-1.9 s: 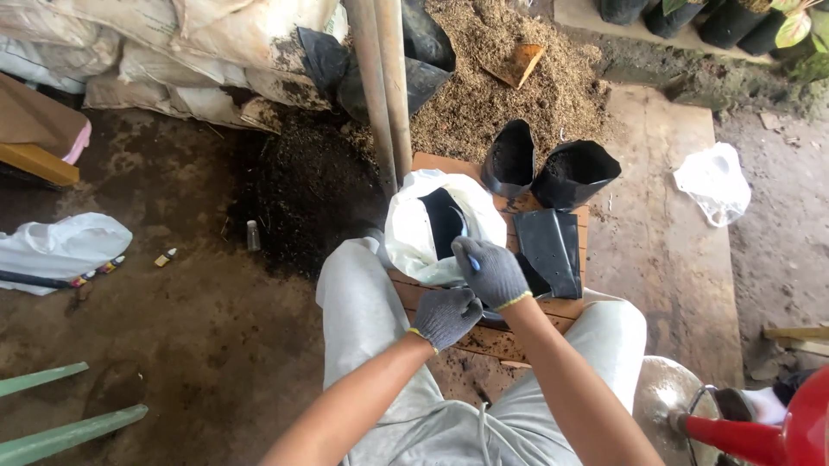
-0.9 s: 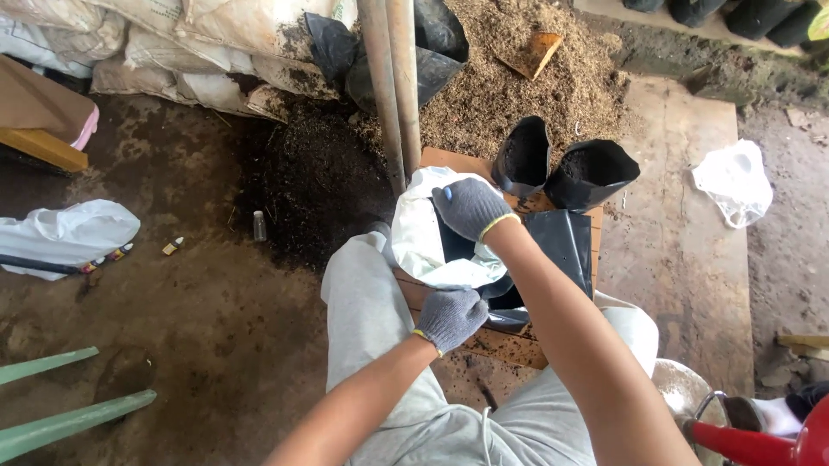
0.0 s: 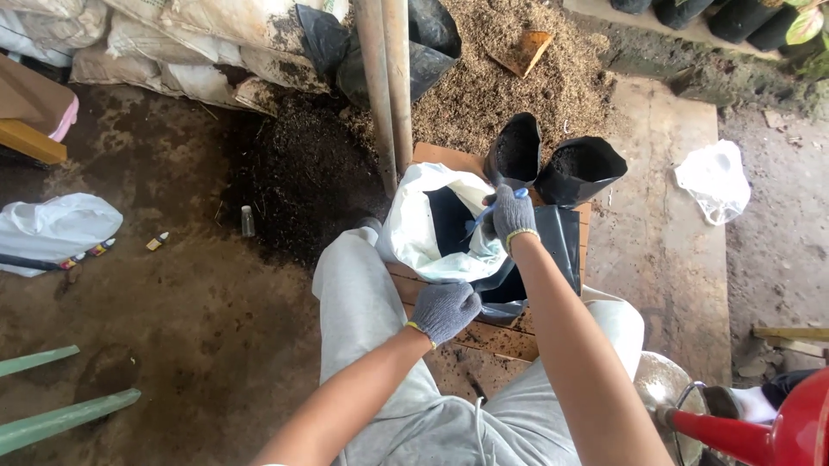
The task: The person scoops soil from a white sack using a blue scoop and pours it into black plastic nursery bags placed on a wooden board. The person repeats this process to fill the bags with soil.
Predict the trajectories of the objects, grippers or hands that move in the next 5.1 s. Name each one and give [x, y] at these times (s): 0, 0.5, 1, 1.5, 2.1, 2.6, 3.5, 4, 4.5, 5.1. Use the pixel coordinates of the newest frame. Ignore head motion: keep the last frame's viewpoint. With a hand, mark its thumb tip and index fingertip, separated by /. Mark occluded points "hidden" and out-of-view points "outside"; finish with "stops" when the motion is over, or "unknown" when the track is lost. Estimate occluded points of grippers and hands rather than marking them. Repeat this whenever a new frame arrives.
blue plastic scoop: [490, 211] [475, 204] [482, 203] [491, 235] [576, 273] [558, 306] [543, 311] [547, 294] [543, 291] [473, 229]
left hand: [477, 295]/[461, 305] [477, 293]/[463, 304] [477, 294]/[463, 305] [477, 293]/[464, 303] [482, 295]/[470, 302] [505, 328]/[503, 305] [505, 326]/[505, 312] [502, 312]/[486, 314] [493, 303]/[462, 310] [483, 294]/[465, 307]
right hand: [493, 193]/[483, 207] [475, 183]/[468, 202] [463, 195]/[473, 211] [512, 222]/[495, 231] [622, 271]/[600, 277] [567, 302]/[555, 309] [564, 295]/[550, 306] [559, 278]/[547, 297] [559, 280]/[548, 295] [466, 233]/[462, 222]

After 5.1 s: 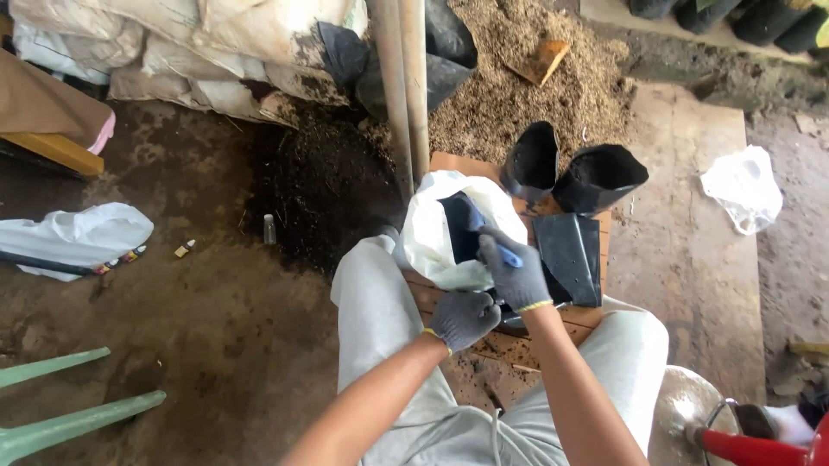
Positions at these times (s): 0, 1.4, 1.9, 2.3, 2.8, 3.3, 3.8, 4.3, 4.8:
blue plastic scoop: [490, 236] [593, 314] [583, 319] [589, 322] [577, 335] [560, 347] [559, 346] [565, 328] [568, 334]
left hand: [499, 301]/[481, 313] [501, 301]/[482, 315] [519, 303]/[517, 302] [518, 317]/[518, 305] [528, 333]/[525, 328] [525, 337]/[522, 329] [501, 318]/[497, 317] [516, 320]/[493, 329] [504, 315]/[496, 319]
right hand: [482, 240]/[478, 228] [652, 324]/[617, 317] [646, 330]/[609, 322] [650, 336]/[606, 325] [607, 331]/[574, 326] [554, 334]/[545, 328] [560, 334]/[548, 331] [599, 314]/[566, 323] [594, 322]/[566, 329]

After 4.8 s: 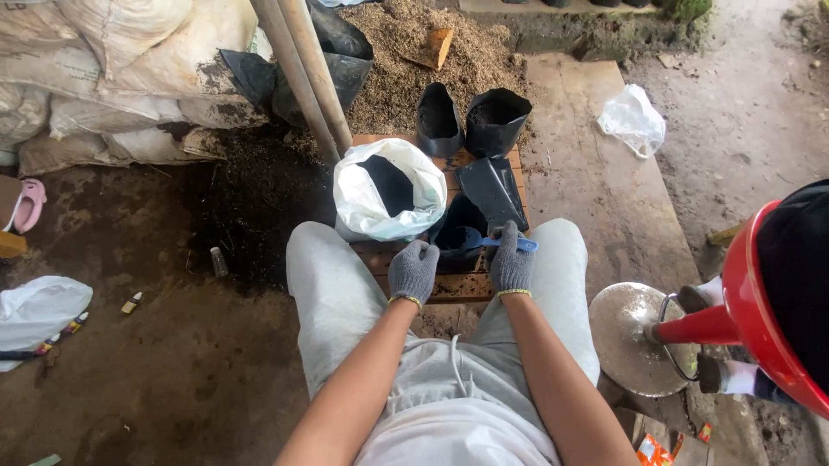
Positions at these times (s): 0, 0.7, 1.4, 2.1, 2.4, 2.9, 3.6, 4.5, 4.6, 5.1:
blue plastic scoop: [491, 242] [488, 241] [484, 239] [471, 205] [409, 196] [392, 196] [416, 196] [426, 191] [426, 189] [436, 183]
left hand: [436, 246]/[433, 256] [440, 250]/[446, 228] [438, 251]/[439, 250] stops
right hand: [507, 223]/[489, 240] [500, 222]/[487, 240] [496, 225]/[488, 243] [485, 217]/[468, 216] [405, 205]/[401, 190] [391, 209]/[381, 200] [405, 194]/[403, 193] [439, 174]/[426, 186] [447, 171]/[431, 182] [465, 164]/[448, 174]

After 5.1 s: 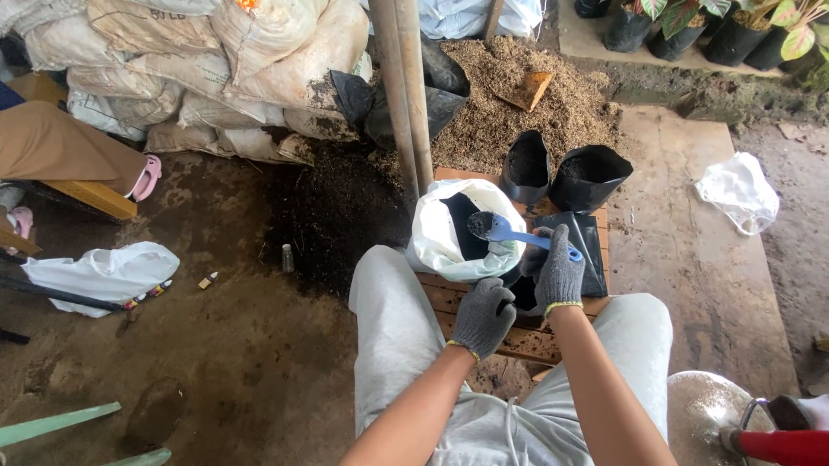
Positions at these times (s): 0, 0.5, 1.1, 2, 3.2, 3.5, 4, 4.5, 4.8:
blue plastic scoop: [521, 237] [568, 262] [597, 304] [560, 313] [500, 248] [511, 240] [572, 257] [579, 298] [562, 310]
left hand: [509, 304]/[510, 298] [512, 304]/[513, 299] [515, 299]/[510, 296] [510, 294]/[507, 296] [510, 294]/[507, 299] [509, 296]/[507, 296] [511, 295]/[509, 290] [513, 295]/[510, 279] [517, 307]/[518, 285]
right hand: [556, 225]/[535, 230] [625, 258]/[592, 261] [654, 308]/[611, 308] [555, 306]/[548, 304] [520, 233]/[504, 242] [540, 227]/[517, 238] [625, 249]/[594, 257] [593, 282]/[576, 296] [551, 304]/[545, 299]

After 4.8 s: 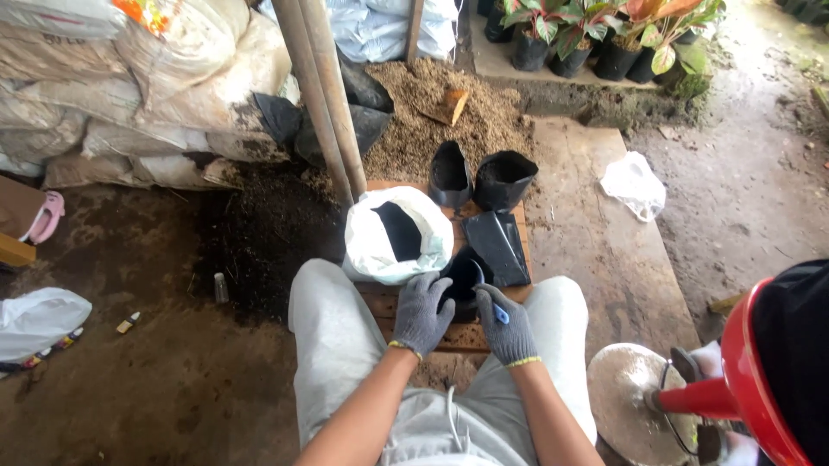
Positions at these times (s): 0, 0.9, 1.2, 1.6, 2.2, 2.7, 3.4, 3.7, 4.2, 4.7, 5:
blue plastic scoop: [488, 298] [495, 296] [492, 298] [493, 299] [485, 296] [487, 297] [427, 239] [420, 240] [460, 239] [510, 281] [495, 288]
left hand: [451, 302]/[450, 282] [446, 289]/[428, 304] [443, 296]/[434, 303] [436, 295]/[430, 308] [461, 310]/[456, 293] [460, 301]/[453, 304] [442, 289]/[442, 295] stops
right hand: [478, 294]/[474, 290] [506, 283]/[490, 292] [503, 286]/[489, 294] [504, 286]/[489, 296] [496, 285]/[490, 290] [500, 288]/[489, 294] [427, 240]/[424, 235] [422, 230]/[415, 235] [496, 228]/[473, 230] [545, 266]/[518, 274] [509, 274]/[493, 283]

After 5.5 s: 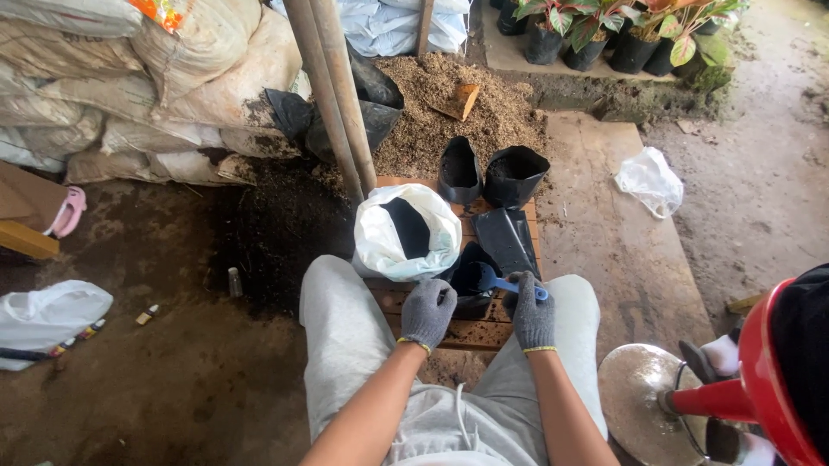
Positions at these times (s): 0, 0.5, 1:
right hand: [519, 274]/[503, 281] [516, 274]/[500, 280] [490, 294]/[485, 287]

